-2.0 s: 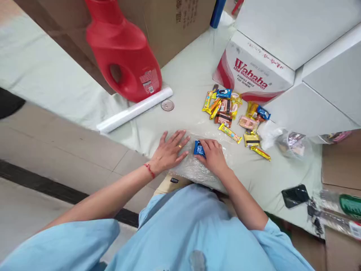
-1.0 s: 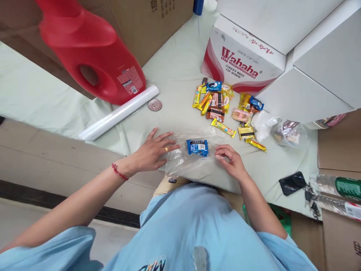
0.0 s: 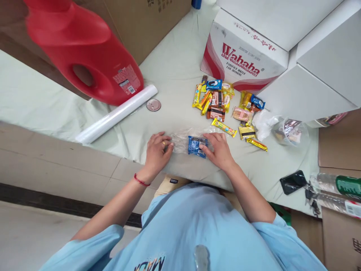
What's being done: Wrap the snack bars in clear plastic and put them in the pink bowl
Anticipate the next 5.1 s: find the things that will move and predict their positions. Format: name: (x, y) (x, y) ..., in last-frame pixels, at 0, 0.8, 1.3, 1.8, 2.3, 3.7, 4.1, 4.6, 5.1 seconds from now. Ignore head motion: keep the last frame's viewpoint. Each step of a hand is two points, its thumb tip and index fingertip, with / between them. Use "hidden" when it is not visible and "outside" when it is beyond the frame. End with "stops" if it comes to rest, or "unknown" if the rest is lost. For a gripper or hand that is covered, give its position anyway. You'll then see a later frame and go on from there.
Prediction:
blue snack packet: (197, 147) (197, 150) (198, 149) (200, 149) (197, 150) (199, 146) (198, 146) (204, 138) (202, 158)
clear plastic sheet: (193, 143) (193, 147) (198, 147) (200, 143) (194, 146) (209, 150) (201, 148) (198, 139) (202, 159)
left hand: (172, 143)/(173, 147) (191, 156)/(201, 148) (189, 153)/(198, 146) (196, 155)/(203, 149) (192, 155)/(198, 155) (201, 161)/(204, 148) (200, 163)/(206, 153) (199, 177)/(205, 174) (189, 155)/(193, 150)
right hand: (201, 146)/(202, 137) (200, 143)/(196, 144) (191, 126)/(192, 127) (203, 132)/(203, 126) (199, 155)/(188, 146) (217, 152)/(222, 145) (207, 141)/(208, 143) (188, 150)/(188, 143) (211, 154)/(211, 147)

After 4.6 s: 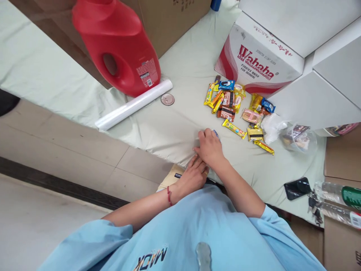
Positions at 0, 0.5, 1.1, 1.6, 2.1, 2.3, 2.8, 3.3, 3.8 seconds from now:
blue snack packet: (213, 135) (211, 153) (274, 148) (305, 132) (304, 134) (305, 132) (304, 130) (305, 133) (310, 134)
clear plastic sheet: (208, 135) (211, 154) (274, 148) (305, 132) (304, 134) (305, 132) (304, 130) (305, 133) (310, 134)
left hand: (205, 172)/(210, 170) (200, 149)/(202, 145) (197, 149)/(196, 145) (193, 149)/(196, 148) stops
right hand: (196, 145)/(197, 138) (220, 150)/(220, 144) (286, 148)/(287, 144) (304, 134)/(304, 133) (306, 135)/(308, 136) (319, 132)/(318, 131) (292, 130)/(291, 135) (286, 133)/(288, 134) (292, 136)/(289, 132)

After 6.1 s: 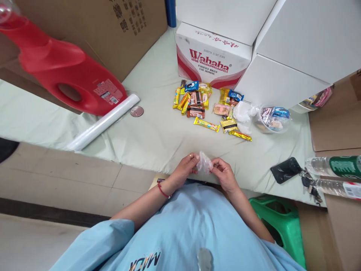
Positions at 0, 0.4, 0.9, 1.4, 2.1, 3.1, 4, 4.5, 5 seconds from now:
clear plastic sheet: (204, 163) (207, 171) (203, 160) (204, 153) (206, 156) (194, 159) (203, 155) (196, 152) (191, 154)
left hand: (201, 156)/(199, 161) (200, 166)/(197, 164) (200, 152)/(200, 160) (199, 159)/(193, 163) (193, 163)/(189, 152) (172, 141)/(183, 160) (184, 149)/(187, 149) (178, 161)/(182, 141) (170, 164)/(181, 141)
right hand: (209, 167)/(211, 168) (222, 164)/(223, 164) (210, 172)/(210, 172) (216, 164)/(222, 155) (228, 156)/(228, 158) (239, 152)/(239, 153) (197, 167)/(190, 159) (207, 160)/(202, 154) (197, 158)/(190, 155)

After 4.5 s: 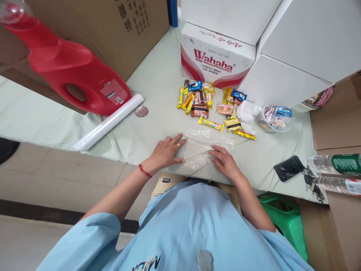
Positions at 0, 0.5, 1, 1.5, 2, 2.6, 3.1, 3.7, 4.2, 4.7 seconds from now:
clear plastic sheet: (203, 151) (198, 153) (204, 152) (199, 151) (194, 155) stops
pale yellow snack packet: (232, 124) (232, 124) (232, 124) (232, 124) (233, 117) (195, 150) (200, 145) (185, 151) stops
brown snack bar: (200, 112) (200, 112) (200, 112) (200, 112) (200, 112) (200, 112) (200, 112) (199, 111) (203, 134) (199, 149)
left hand: (183, 160)/(187, 141) (175, 163)/(186, 140) (189, 149)/(191, 144) (185, 147)/(186, 133) stops
right hand: (213, 159)/(207, 153) (203, 157)/(196, 154) (179, 174)/(173, 164) (204, 158)/(195, 154) (234, 123)/(234, 116) (202, 141)/(199, 135) (207, 150)/(204, 141) (199, 119)/(198, 107) (202, 139)/(198, 129) (199, 154)/(194, 143)

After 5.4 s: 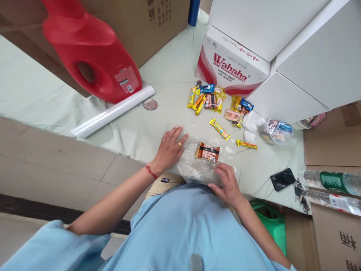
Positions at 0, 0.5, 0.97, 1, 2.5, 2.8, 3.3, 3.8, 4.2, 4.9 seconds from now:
clear plastic sheet: (204, 160) (208, 156) (208, 154) (207, 154) (206, 149) (210, 151) (209, 150) (208, 151) (204, 150) (205, 150)
left hand: (183, 146)/(189, 135) (177, 146)/(184, 141) (183, 161)/(189, 156) (184, 160)/(188, 158) (206, 155)/(209, 150) (206, 156)/(208, 150) (202, 157)/(208, 150) (202, 157)/(207, 151) (203, 156)/(208, 151) (203, 149)/(201, 145)
right hand: (211, 183)/(211, 167) (222, 175)/(214, 173) (221, 152)/(215, 153) (220, 151)/(215, 152) (214, 149)/(213, 153) (230, 144)/(227, 146) (212, 134)/(211, 134) (211, 137)/(214, 139) (213, 150)/(214, 150) (206, 160)/(200, 158)

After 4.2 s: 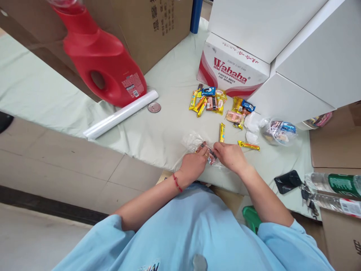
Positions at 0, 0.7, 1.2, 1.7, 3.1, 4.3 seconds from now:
clear plastic sheet: (204, 151) (204, 150) (199, 148) (202, 149) (217, 160) (202, 150)
brown snack bar: (208, 153) (203, 149) (205, 151) (204, 150) (213, 158) (201, 150)
left hand: (204, 156)/(209, 151) (204, 150)/(202, 146) (189, 146)/(184, 149) (196, 145)/(193, 141) (208, 166)/(215, 158) (200, 157)/(199, 150)
right hand: (213, 150)/(215, 151) (207, 161)/(201, 158) (207, 160)/(199, 152) (208, 161)/(200, 152) (228, 159)/(228, 161) (207, 147)/(203, 148)

